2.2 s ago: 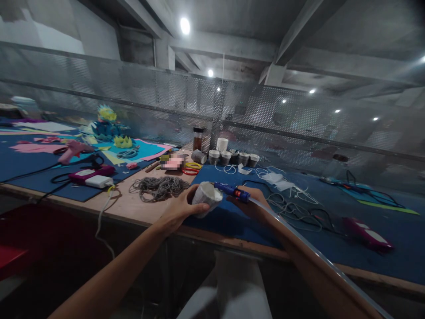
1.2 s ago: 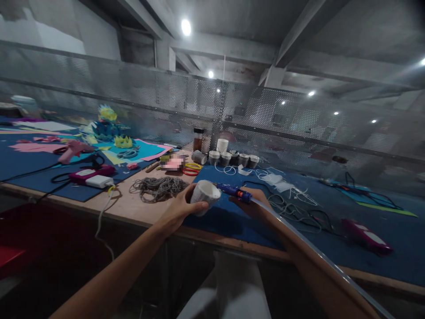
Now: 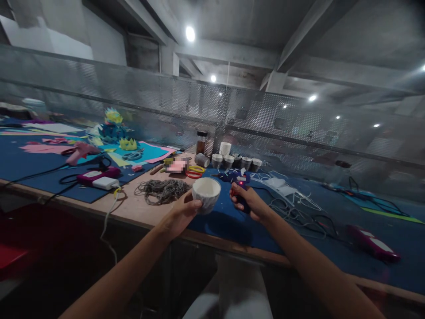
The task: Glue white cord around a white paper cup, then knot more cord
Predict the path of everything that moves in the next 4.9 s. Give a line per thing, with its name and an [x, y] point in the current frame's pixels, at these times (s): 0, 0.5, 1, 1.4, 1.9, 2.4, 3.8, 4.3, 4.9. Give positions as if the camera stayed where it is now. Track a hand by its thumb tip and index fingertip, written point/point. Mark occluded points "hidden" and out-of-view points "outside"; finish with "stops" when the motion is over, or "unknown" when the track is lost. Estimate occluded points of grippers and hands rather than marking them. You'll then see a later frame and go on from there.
left hand: [201, 201]/[208, 184] [203, 204]/[213, 187] [202, 204]/[211, 189] [203, 205]/[211, 190] [203, 204]/[211, 192] stops
right hand: [233, 183]/[232, 194] [234, 186]/[232, 197] [233, 187]/[233, 199] [234, 188]/[235, 199] [234, 188]/[237, 200] stops

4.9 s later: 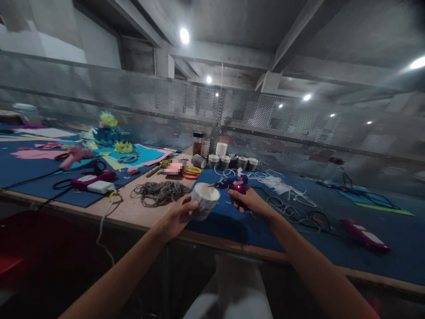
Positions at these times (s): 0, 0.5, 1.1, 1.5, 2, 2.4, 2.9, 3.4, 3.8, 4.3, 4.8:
white paper cup: [205, 200] [205, 200] [205, 200] [205, 200] [205, 200] [205, 200] [209, 190] [222, 173] [223, 177] stops
blue hot glue gun: [236, 183] [236, 183] [236, 183] [236, 184] [236, 183] [236, 183] [240, 177] [249, 167] [249, 170] stops
left hand: [198, 203]/[207, 194] [199, 204]/[207, 194] [199, 204]/[207, 195] [199, 203]/[207, 194] [198, 203]/[206, 195] [199, 204]/[207, 194] [203, 194]/[211, 187] [216, 176]/[224, 171] [217, 179]/[226, 173] stops
right hand: [229, 190]/[234, 201] [229, 191]/[234, 201] [229, 191]/[234, 201] [229, 191]/[234, 201] [229, 192]/[235, 202] [230, 191]/[235, 201] [232, 184]/[238, 195] [242, 172]/[245, 182] [243, 175]/[246, 185] stops

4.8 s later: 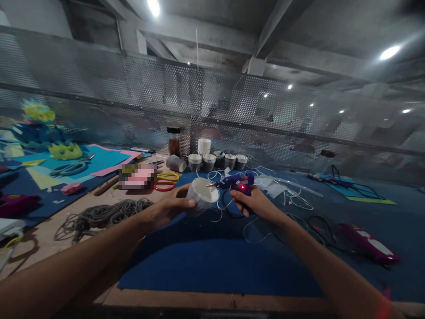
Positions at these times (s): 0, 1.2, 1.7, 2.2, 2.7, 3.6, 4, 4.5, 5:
right hand: [231, 191]/[238, 204] [235, 186]/[234, 199] [233, 188]/[234, 201] [232, 190]/[234, 202] [230, 192]/[238, 205] [230, 195]/[237, 205] [230, 195]/[237, 205] [235, 186]/[234, 197] [231, 189]/[229, 202]

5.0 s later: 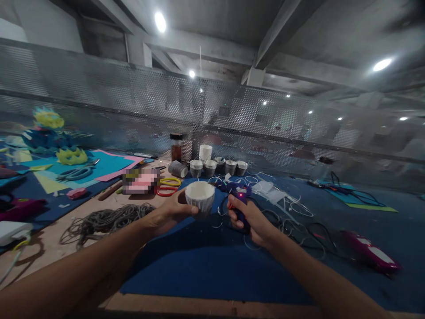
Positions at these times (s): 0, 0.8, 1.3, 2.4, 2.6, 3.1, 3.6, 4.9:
right hand: [232, 195]/[230, 208] [229, 197]/[237, 213] [229, 199]/[237, 215] [229, 201]/[234, 213] [228, 201]/[234, 213] [232, 196]/[237, 212] [231, 196]/[231, 208] [235, 193]/[234, 204]

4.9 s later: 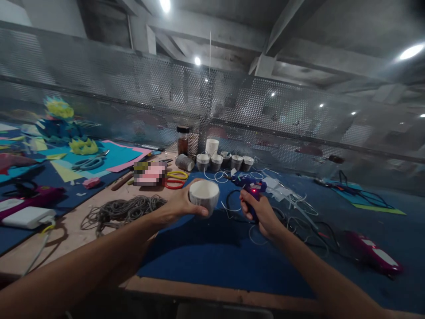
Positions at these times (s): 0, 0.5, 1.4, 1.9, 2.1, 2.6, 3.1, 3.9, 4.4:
blue hot glue gun: [252, 188] [249, 188] [243, 197] [239, 203] [237, 202] stops
left hand: [207, 214]/[210, 187] [206, 201]/[206, 184] [208, 200]/[203, 180] [210, 207]/[204, 181] [210, 208]/[204, 181] [210, 207]/[204, 182] [209, 207]/[204, 182] [207, 204]/[203, 180] [206, 203]/[202, 179]
right hand: [243, 191]/[241, 201] [240, 192]/[239, 202] [233, 203]/[238, 208] [235, 206]/[238, 208] [236, 207]/[238, 208] [239, 209]/[239, 208] [240, 207]/[240, 209] stops

